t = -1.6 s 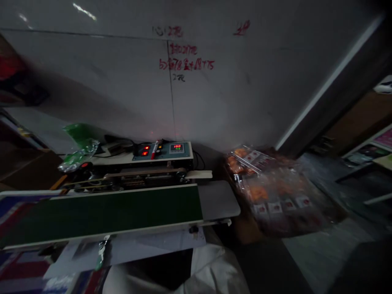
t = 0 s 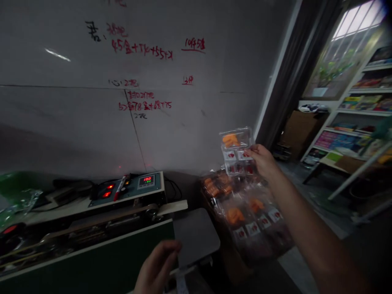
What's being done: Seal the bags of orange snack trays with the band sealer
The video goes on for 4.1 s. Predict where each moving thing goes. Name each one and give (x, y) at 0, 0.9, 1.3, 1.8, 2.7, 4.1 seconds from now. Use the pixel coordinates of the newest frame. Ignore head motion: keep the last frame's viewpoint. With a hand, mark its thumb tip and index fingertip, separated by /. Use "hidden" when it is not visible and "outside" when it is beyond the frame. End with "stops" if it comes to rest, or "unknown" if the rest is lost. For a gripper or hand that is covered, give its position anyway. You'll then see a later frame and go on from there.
clear bag with orange snack tray: (238, 152) (155, 269) (156, 286) (178, 287) (176, 283) (180, 253)
left hand: (181, 243)/(182, 239) (148, 262)/(146, 240) (141, 248)/(143, 241) (155, 240)/(155, 243) (155, 237)/(155, 243) (165, 214)/(162, 221)
right hand: (243, 151)/(248, 151) (169, 243)/(167, 227) (186, 220)/(183, 205) (190, 249)/(188, 226) (189, 240)/(188, 219) (192, 220)/(192, 210)

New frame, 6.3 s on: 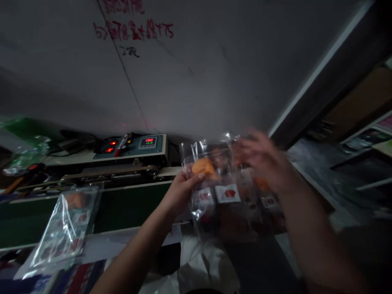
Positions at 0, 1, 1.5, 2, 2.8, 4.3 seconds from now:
clear bag with orange snack tray: (216, 189) (179, 209) (164, 210) (131, 213) stops
clear bag with orange snack tray: hidden (234, 204) (234, 204) (234, 204) (214, 194) (159, 212)
left hand: (208, 175)/(208, 167) (164, 178)/(162, 181) (151, 179)/(149, 183) (101, 207)/(97, 206) (204, 179)/(204, 173) (149, 179)/(148, 185)
right hand: (244, 149)/(244, 125) (190, 185)/(192, 174) (178, 182)/(178, 177) (202, 170)/(201, 166) (230, 156)/(234, 130) (177, 179)/(181, 176)

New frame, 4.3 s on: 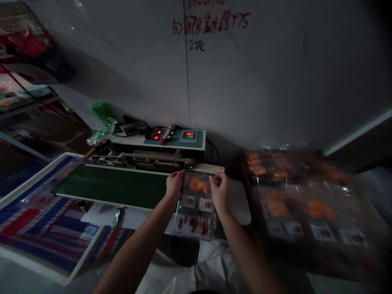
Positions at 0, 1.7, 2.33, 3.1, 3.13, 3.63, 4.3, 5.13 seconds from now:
clear bag with orange snack tray: (196, 204) (97, 198) (97, 198) hidden hidden hidden hidden hidden
clear bag with orange snack tray: (332, 229) (243, 202) (212, 213) (194, 206) (192, 206) (163, 203) (139, 196) (139, 196)
clear bag with orange snack tray: hidden hidden (316, 227) (316, 227) (316, 227) (316, 227) (331, 222) (211, 208)
left hand: (187, 170)/(184, 175) (237, 174)/(232, 170) (201, 175)/(196, 178) (185, 169)/(183, 174) (183, 169)/(181, 175) (152, 175)/(150, 176) (225, 208)/(225, 199) (201, 184)/(201, 181)
right hand: (213, 176)/(216, 174) (279, 166)/(284, 141) unknown

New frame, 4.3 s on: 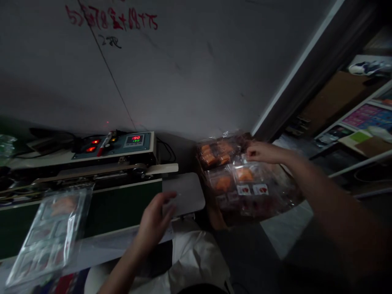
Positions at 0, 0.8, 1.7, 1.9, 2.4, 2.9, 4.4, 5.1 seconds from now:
clear bag with orange snack tray: (251, 186) (158, 211) (160, 211) (158, 209) (150, 211) (128, 217) outside outside
clear bag with orange snack tray: hidden (252, 189) (252, 189) (252, 189) (252, 189) (252, 189) (171, 212) (169, 207)
left hand: (176, 204)/(176, 196) (146, 189)/(152, 186) (151, 177)/(151, 180) (152, 178)/(150, 180) (147, 178)/(144, 182) (129, 182)/(127, 186) (157, 189)/(158, 185) (152, 178)/(151, 182)

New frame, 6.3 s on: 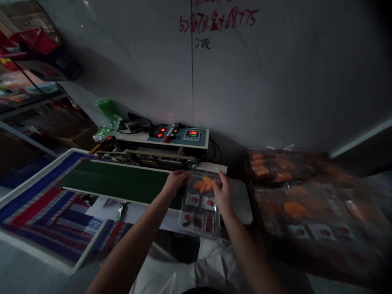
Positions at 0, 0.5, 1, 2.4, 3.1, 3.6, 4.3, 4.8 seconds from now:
clear bag with orange snack tray: (201, 202) (174, 199) (152, 193) (152, 193) hidden hidden hidden hidden
clear bag with orange snack tray: (306, 226) (306, 226) (320, 223) (213, 204) (199, 202) (174, 197) stops
clear bag with orange snack tray: hidden hidden hidden (322, 219) (322, 219) (322, 219) (349, 197) (231, 191)
left hand: (194, 172)/(191, 173) (163, 175)/(162, 175) (198, 188)/(196, 185) (203, 172)/(200, 174) (192, 167)/(189, 171) unknown
right hand: (214, 180)/(218, 172) (204, 176)/(204, 165) (307, 172)/(322, 180) (226, 185)/(232, 172) (214, 181)/(214, 172) (214, 178)/(214, 170) (372, 183)/(369, 186) (276, 157)/(276, 139)

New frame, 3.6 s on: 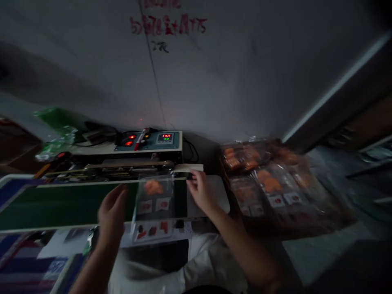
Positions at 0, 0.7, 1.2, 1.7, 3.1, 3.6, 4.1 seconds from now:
clear bag with orange snack tray: (279, 194) (292, 174) (206, 189) (194, 208) (149, 209) stops
clear bag with orange snack tray: hidden (278, 192) (278, 192) (278, 192) (278, 192) (278, 192) (287, 197)
right hand: (193, 179)/(191, 171) (304, 161)/(303, 163) (239, 151)/(238, 135) (205, 187)/(205, 172) (201, 176)/(197, 169) (272, 167)/(273, 165) (286, 165)/(291, 169)

